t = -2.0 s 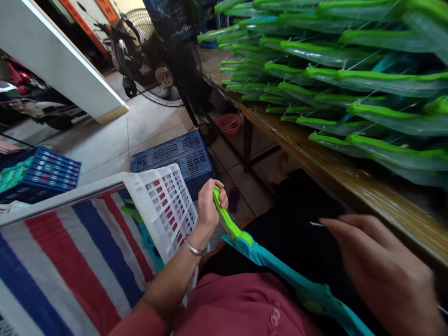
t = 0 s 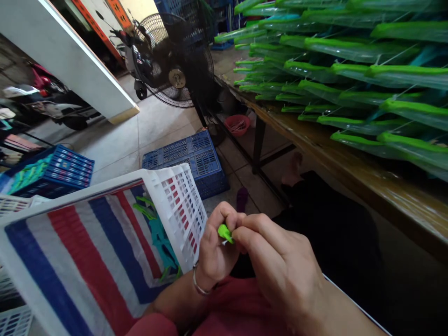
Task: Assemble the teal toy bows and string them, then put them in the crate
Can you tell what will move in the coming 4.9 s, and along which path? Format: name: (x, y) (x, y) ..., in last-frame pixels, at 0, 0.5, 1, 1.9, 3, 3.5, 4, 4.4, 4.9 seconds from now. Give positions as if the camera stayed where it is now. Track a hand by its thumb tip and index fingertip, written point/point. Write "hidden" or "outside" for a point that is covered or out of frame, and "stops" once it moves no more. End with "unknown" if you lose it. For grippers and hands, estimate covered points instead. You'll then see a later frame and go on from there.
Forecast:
teal toy bow with green limbs: (227, 235) (262, 262) (296, 287) (325, 298) (296, 279) (295, 278) (295, 281) (311, 290) (333, 294)
white bow string: (343, 293) (347, 261) (258, 213) (388, 286) (362, 266) (361, 262) (358, 265) (366, 271) (303, 237)
left hand: (212, 222)/(231, 234) (214, 209)/(246, 200) (246, 203)/(256, 191) (257, 209)/(259, 215) (257, 203)/(256, 215) (258, 201)/(257, 215) (259, 204)/(255, 215) (261, 205)/(259, 214) (258, 210)/(257, 215)
right hand: (243, 242)/(229, 237) (249, 220)/(240, 208) (266, 197)/(260, 204) (256, 209)/(259, 212) (264, 210)/(260, 220) (264, 204)/(261, 212) (264, 210)/(259, 218) (267, 204)/(266, 213) (256, 206)/(265, 211)

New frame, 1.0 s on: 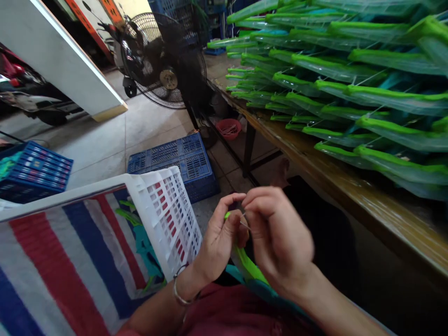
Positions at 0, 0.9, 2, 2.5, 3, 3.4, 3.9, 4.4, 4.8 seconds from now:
teal toy bow with green limbs: (280, 301) (307, 311) (280, 291) (280, 290) (280, 294) (295, 301) (315, 305) (278, 288) (275, 289)
white bow string: (245, 224) (363, 298) (341, 277) (340, 273) (338, 275) (344, 281) (288, 247) (331, 270) (333, 271)
left hand: (234, 212)/(244, 200) (245, 218)/(247, 224) (245, 213)/(244, 224) (246, 210)/(244, 223) (247, 213)/(243, 224) (249, 213)/(247, 222) (247, 218)/(245, 223) stops
right hand: (253, 209)/(246, 216) (243, 219)/(246, 222) (252, 220)/(247, 231) (252, 213)/(248, 222) (251, 219)/(246, 228) (255, 213)/(254, 223) (244, 215)/(252, 220) (253, 220)/(246, 221) (252, 224)/(247, 229)

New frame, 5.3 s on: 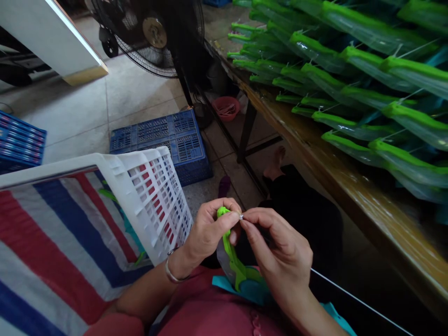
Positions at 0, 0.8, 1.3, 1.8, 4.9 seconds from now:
teal toy bow with green limbs: (267, 297) (270, 299) (289, 302) (285, 303) outside
white bow string: (336, 287) (333, 280) (340, 284) (350, 293) outside
right hand: (247, 220)/(241, 225) (245, 218)/(239, 221) (263, 205)/(256, 208) (252, 218)/(249, 212) outside

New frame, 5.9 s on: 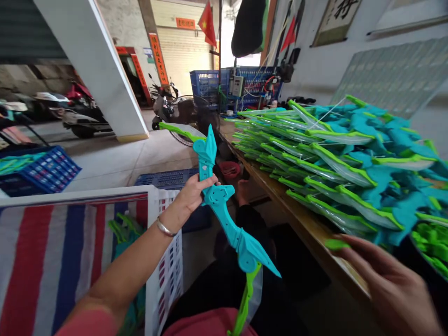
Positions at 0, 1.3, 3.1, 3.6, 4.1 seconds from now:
teal toy bow with green limbs: (217, 196) (231, 193) (246, 211) (270, 219) (261, 202)
small green plastic cap: (336, 245) (241, 199) (249, 215) (271, 228) (255, 204)
left hand: (220, 175)/(214, 177) (240, 198)/(236, 186) unknown
right hand: (325, 242)/(322, 233) (245, 204)/(242, 196) (248, 214)/(256, 207) (268, 233)/(280, 228) outside

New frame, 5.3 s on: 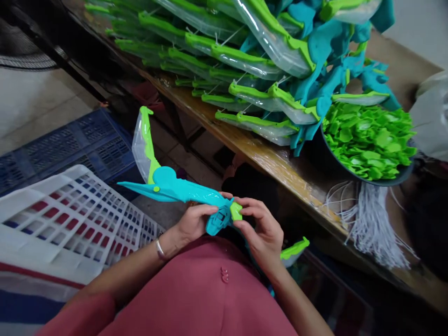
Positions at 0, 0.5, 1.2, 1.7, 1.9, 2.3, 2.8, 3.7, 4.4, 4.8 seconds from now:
teal toy bow with green limbs: (223, 211) (224, 208) (223, 207) (221, 213) (220, 211) (211, 209) (221, 216) (219, 230) (203, 210) (196, 200)
small green plastic cap: (236, 211) (226, 216) (226, 216) (224, 224) (221, 222) (212, 211) (225, 219) (216, 247) hidden hidden
white bow string: hidden hidden hidden hidden hidden hidden (334, 204) (266, 178) (289, 208) (345, 260)
left hand: (219, 209)/(229, 197) (226, 204)/(234, 196) (229, 225)/(232, 198) (226, 232)/(227, 213) (226, 229)/(226, 220) (207, 204)/(215, 196) (213, 213)/(220, 206) (229, 238)/(229, 231) unknown
right hand: (235, 220)/(240, 216) (225, 225)/(227, 222) (228, 227)/(226, 214) (223, 218)/(222, 203) (224, 217)/(223, 204) (252, 199)/(250, 196) (328, 208)/(330, 218) (257, 178)/(244, 176) outside outside/(447, 269)

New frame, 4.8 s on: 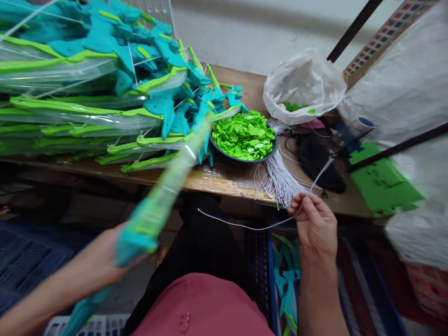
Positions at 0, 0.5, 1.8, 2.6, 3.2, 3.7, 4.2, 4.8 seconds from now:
teal toy bow with green limbs: (115, 266) (158, 271) (157, 278) (157, 280) (168, 272) (197, 255) (192, 252) (49, 302)
white bow string: (262, 229) (267, 236) (256, 207) (257, 205) hidden hidden hidden (5, 316)
left hand: (146, 242)/(149, 233) (178, 265)/(184, 257) (177, 267)/(181, 256) (178, 268)/(182, 256) (189, 267)/(193, 253) (95, 236)/(97, 242) (52, 243)/(82, 241) outside/(24, 309)
right hand: (302, 197)/(303, 196) (284, 217)/(280, 216) (263, 211)/(260, 215) (263, 209)/(260, 212) (254, 203)/(251, 205) unknown

